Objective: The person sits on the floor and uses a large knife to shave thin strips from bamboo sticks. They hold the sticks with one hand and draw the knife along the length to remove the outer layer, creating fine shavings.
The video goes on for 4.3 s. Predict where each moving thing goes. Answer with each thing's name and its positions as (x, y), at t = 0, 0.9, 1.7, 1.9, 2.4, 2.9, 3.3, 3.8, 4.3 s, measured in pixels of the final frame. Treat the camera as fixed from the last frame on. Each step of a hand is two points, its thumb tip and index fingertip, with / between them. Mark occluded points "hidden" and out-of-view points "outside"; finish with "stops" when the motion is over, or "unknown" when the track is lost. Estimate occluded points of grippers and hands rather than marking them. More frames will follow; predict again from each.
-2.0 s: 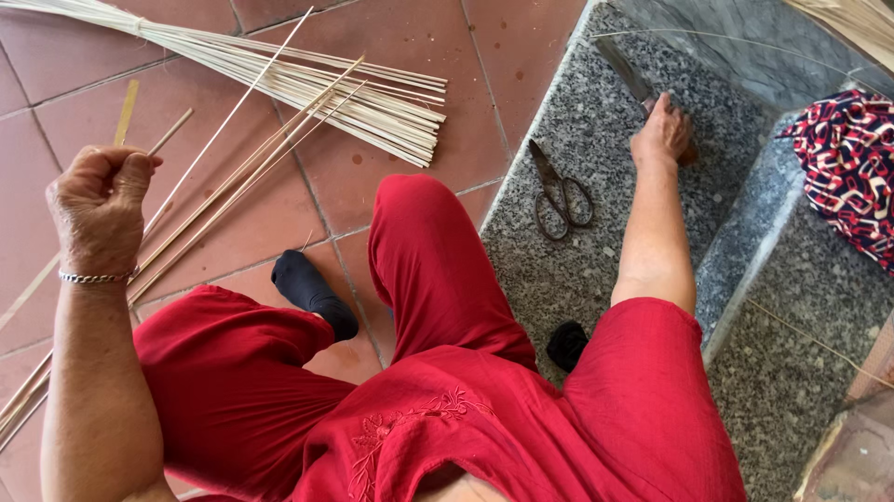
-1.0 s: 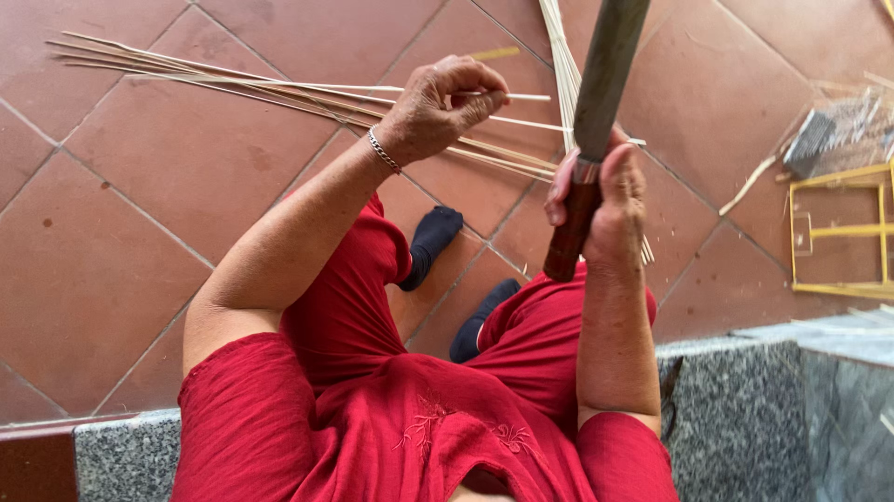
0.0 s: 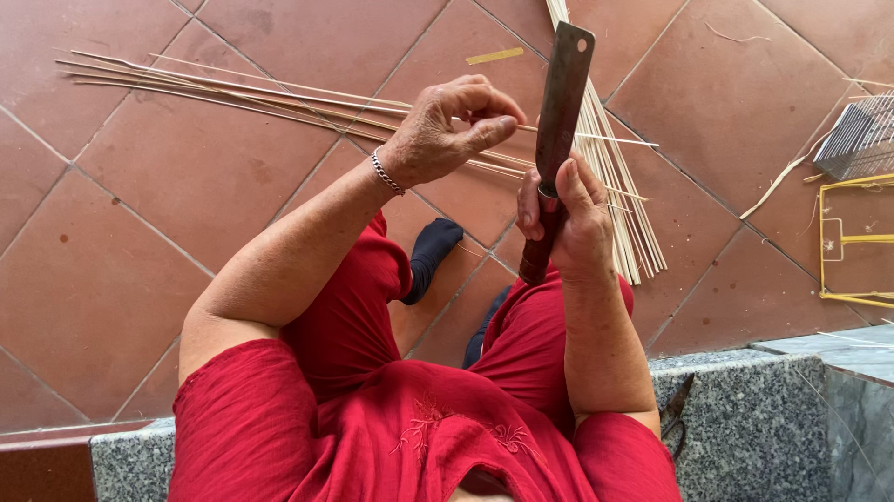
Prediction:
long thin bamboo strip: (356, 98) (351, 96) (354, 98) (355, 99) (357, 98) (363, 102) (382, 99) (384, 107) (427, 120)
left hand: (512, 128)/(514, 122) (523, 136)/(521, 134) (521, 141)/(518, 140) (522, 141)/(518, 141) (525, 144)/(518, 141) (525, 144)/(528, 131) (515, 145)/(514, 139) (519, 142)/(518, 136) (518, 143)/(511, 140)
right hand: (573, 156)/(536, 164) (583, 176)/(538, 131) (576, 178)/(530, 134) (573, 182)/(530, 136) (575, 179)/(532, 136) (589, 174)/(542, 146) (588, 179)/(533, 137) (584, 171)/(531, 137) (592, 175)/(528, 138)

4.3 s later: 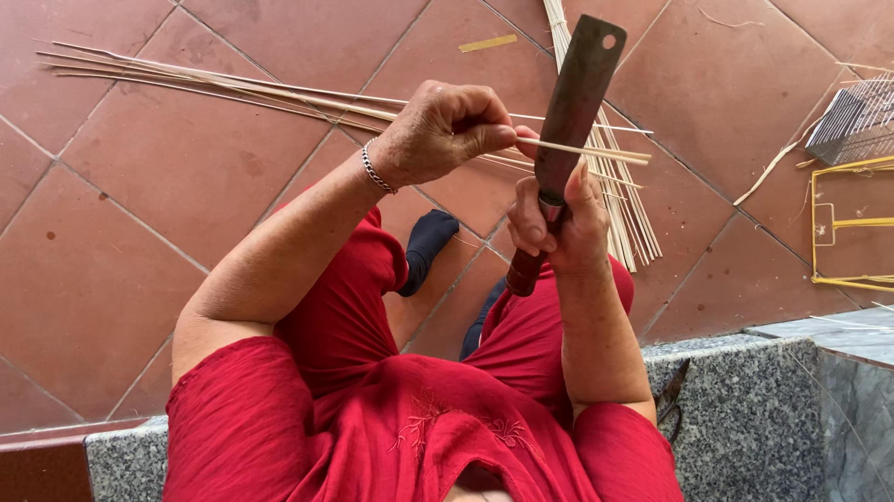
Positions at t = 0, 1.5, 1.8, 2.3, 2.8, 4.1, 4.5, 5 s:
large knife with wooden handle: (562, 153) (587, 152) (568, 152) (690, 156) (706, 163) (651, 158) (659, 161) (623, 173)
long thin bamboo strip: (419, 114) (530, 135) (535, 140) (472, 86) (476, 111) (564, 131) (604, 129) (683, 82)
left hand: (513, 137)/(505, 134) (490, 132)/(484, 133) (500, 137)/(493, 138) (465, 93)/(465, 88) (474, 118)/(472, 113) (551, 92)/(555, 91) (551, 93)/(547, 90) (706, 96)/(694, 69)
right hand: (589, 169)/(523, 132) (621, 154)/(540, 127) (601, 156)/(540, 130) (724, 159)/(681, 97) (748, 167)/(718, 101) (690, 138)/(642, 131) (696, 137)/(644, 133) (647, 133)/(627, 129)

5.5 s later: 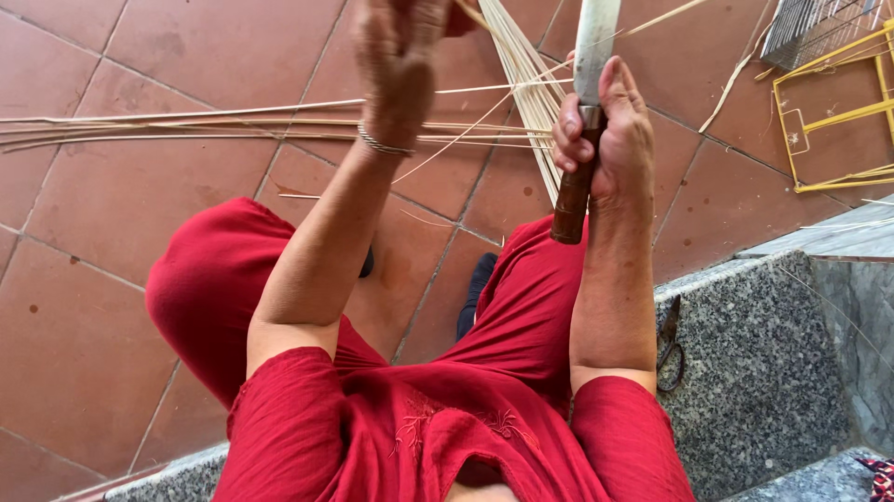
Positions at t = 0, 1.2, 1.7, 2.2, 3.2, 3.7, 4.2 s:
large knife with wooden handle: (590, 98) (453, 157) (447, 153) (486, 143) (425, 175) (451, 131) (545, 129)
long thin bamboo strip: (475, 17) (424, 58) (428, 75) (346, 115) (456, 138) (486, 93) (373, 60)
right hand: (622, 64)/(577, 52) (462, 134)/(450, 139) (454, 127)/(448, 139) (498, 119)/(477, 124) (431, 150)/(419, 157) (473, 108)/(432, 107) (573, 124)/(538, 89)

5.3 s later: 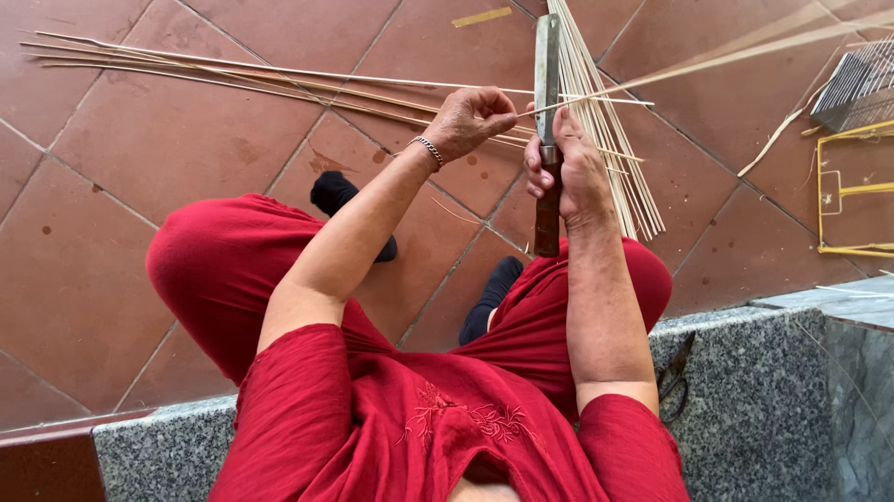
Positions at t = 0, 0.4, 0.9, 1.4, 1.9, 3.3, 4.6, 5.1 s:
large knife with wooden handle: (548, 134) (545, 144) (526, 148) (530, 149) (543, 146) (461, 165) (509, 166) (539, 171)
long thin bamboo strip: (587, 98) (557, 108) (542, 110) (505, 94) (435, 100) (428, 79) (380, 91) hidden
long thin bamboo strip: hidden hidden hidden hidden hidden hidden (593, 141) (622, 169)
left hand: (513, 120)/(508, 119) (495, 133)/(492, 128) (495, 119)/(496, 113) (516, 93)/(516, 97) (409, 78)/(420, 85) (456, 92)/(446, 79) (343, 56)/(349, 66) unknown
right hand: (569, 109)/(533, 108) (563, 116)/(533, 112) (534, 125)/(523, 133) (539, 130)/(531, 139) (558, 128)/(544, 133) (465, 142)/(454, 144) (526, 142)/(506, 140) (560, 153)/(539, 144)

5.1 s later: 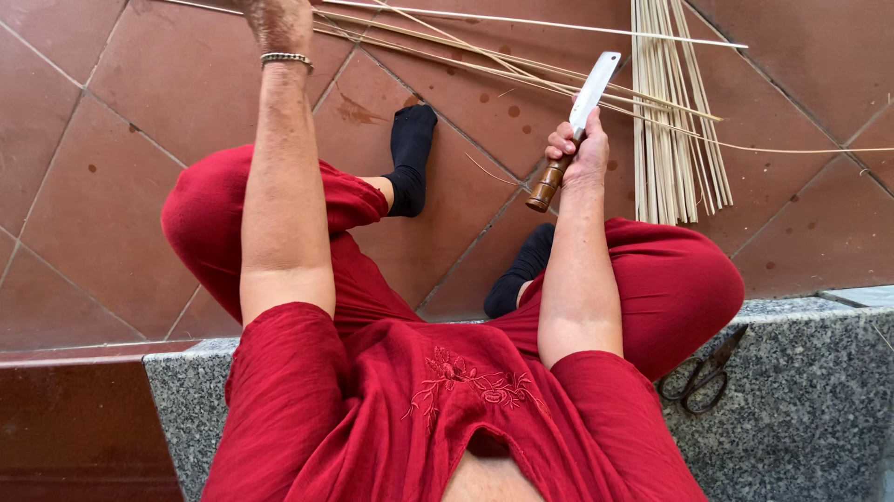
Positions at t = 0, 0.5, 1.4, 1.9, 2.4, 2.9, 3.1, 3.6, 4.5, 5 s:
large knife with wooden handle: (576, 130) (515, 125) (558, 87) (618, 62) (594, 64) (571, 66) (585, 64) (631, 60) (583, 67) (630, 66)
long thin bamboo strip: hidden hidden (627, 32) (659, 75) (632, 90) (551, 99) (582, 83) (591, 57) (553, 84) (511, 89)
long thin bamboo strip: (670, 128) (616, 92) (562, 87) stops
right hand: (600, 109)/(577, 99) (516, 95)/(503, 109) (560, 80)/(558, 47) (623, 54)/(627, 35) (598, 54)/(606, 31) (573, 50)/(579, 32) (591, 46)/(592, 31) (645, 35)/(648, 26) (591, 53)/(594, 37) (640, 45)/(643, 34)

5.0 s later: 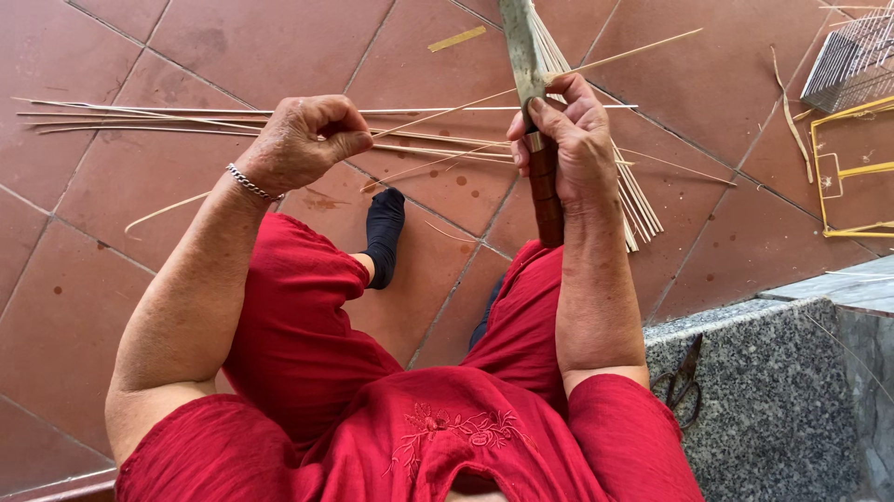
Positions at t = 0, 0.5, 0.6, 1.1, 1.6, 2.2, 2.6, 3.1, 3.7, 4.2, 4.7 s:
large knife with wooden handle: (534, 112) (552, 108) (516, 110) (537, 107) (610, 102) (607, 127) (575, 129) (568, 131) (488, 155) (484, 160) (537, 141)
long thin bamboo strip: (412, 123) (389, 130) (380, 138) (344, 154) (97, 156) (91, 264) (68, 370) stops
long thin bamboo strip: (503, 144) (503, 144) (503, 144) (503, 144) (503, 144) (503, 144) (492, 143) (501, 116) (533, 100) (521, 107) (508, 116)
left hand: (372, 143)/(366, 139) (360, 149)/(362, 139) (388, 149)/(389, 139) (391, 143)/(388, 140) (252, 94)/(261, 96) (263, 218)/(256, 206) (375, 187)/(372, 179) (393, 149)/(392, 149) (430, 132)/(427, 128) (448, 144)/(447, 138) (405, 159)/(405, 158)
right hand: (537, 95)/(538, 87) (554, 85)/(560, 78) (518, 100)/(520, 93) (542, 93)/(545, 83) (620, 74)/(619, 76) (608, 106)/(609, 90) (578, 105)/(580, 92) (570, 119)/(567, 104) (490, 146)/(493, 119) (484, 150)/(485, 128) (543, 129)/(548, 111)

